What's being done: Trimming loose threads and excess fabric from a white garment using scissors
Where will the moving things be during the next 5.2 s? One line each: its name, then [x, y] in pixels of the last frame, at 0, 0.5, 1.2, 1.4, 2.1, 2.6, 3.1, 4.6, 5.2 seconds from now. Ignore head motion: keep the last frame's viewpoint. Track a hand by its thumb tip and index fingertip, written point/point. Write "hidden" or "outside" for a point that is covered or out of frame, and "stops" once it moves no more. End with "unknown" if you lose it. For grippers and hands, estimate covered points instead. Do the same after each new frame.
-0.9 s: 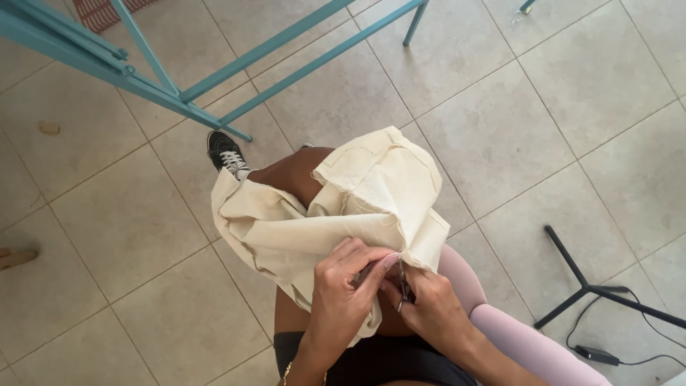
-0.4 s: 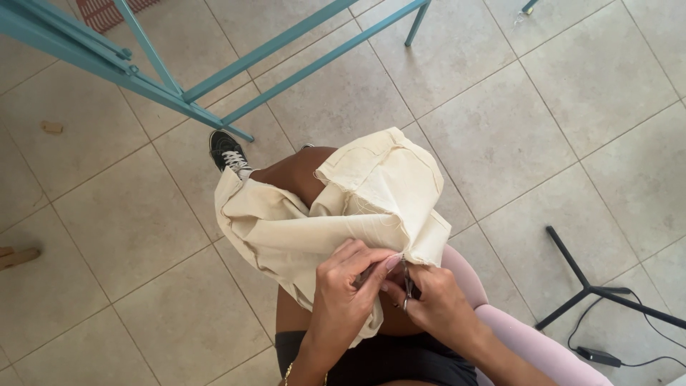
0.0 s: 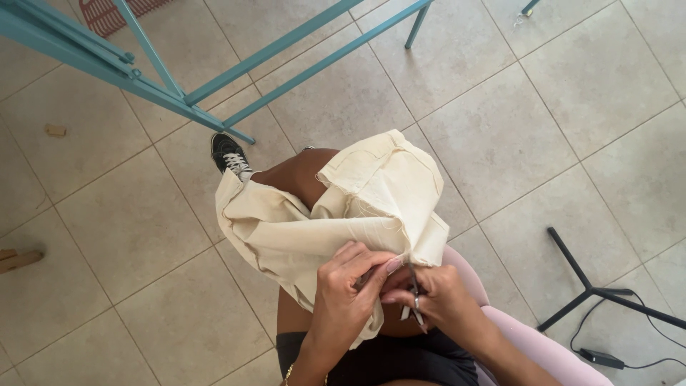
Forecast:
small metal scissors: [415, 292] [447, 258] [458, 261] [405, 322] [405, 294] [405, 291] [414, 302] [408, 288] [416, 290]
left hand: [396, 261]/[399, 259] [375, 265]/[375, 259] [390, 254]/[395, 255] [390, 253]/[394, 253] [380, 255]/[388, 256] [382, 258]/[389, 259] [380, 258]/[387, 259] [383, 266]/[390, 268] [381, 271]/[388, 270]
right hand: [383, 299]/[391, 291] [410, 262]/[418, 253] [432, 255]/[439, 247] [376, 321]/[388, 314] [374, 314]/[386, 316] [380, 310]/[385, 312] [389, 314]/[389, 317] [386, 301]/[388, 306] [388, 300]/[392, 303]

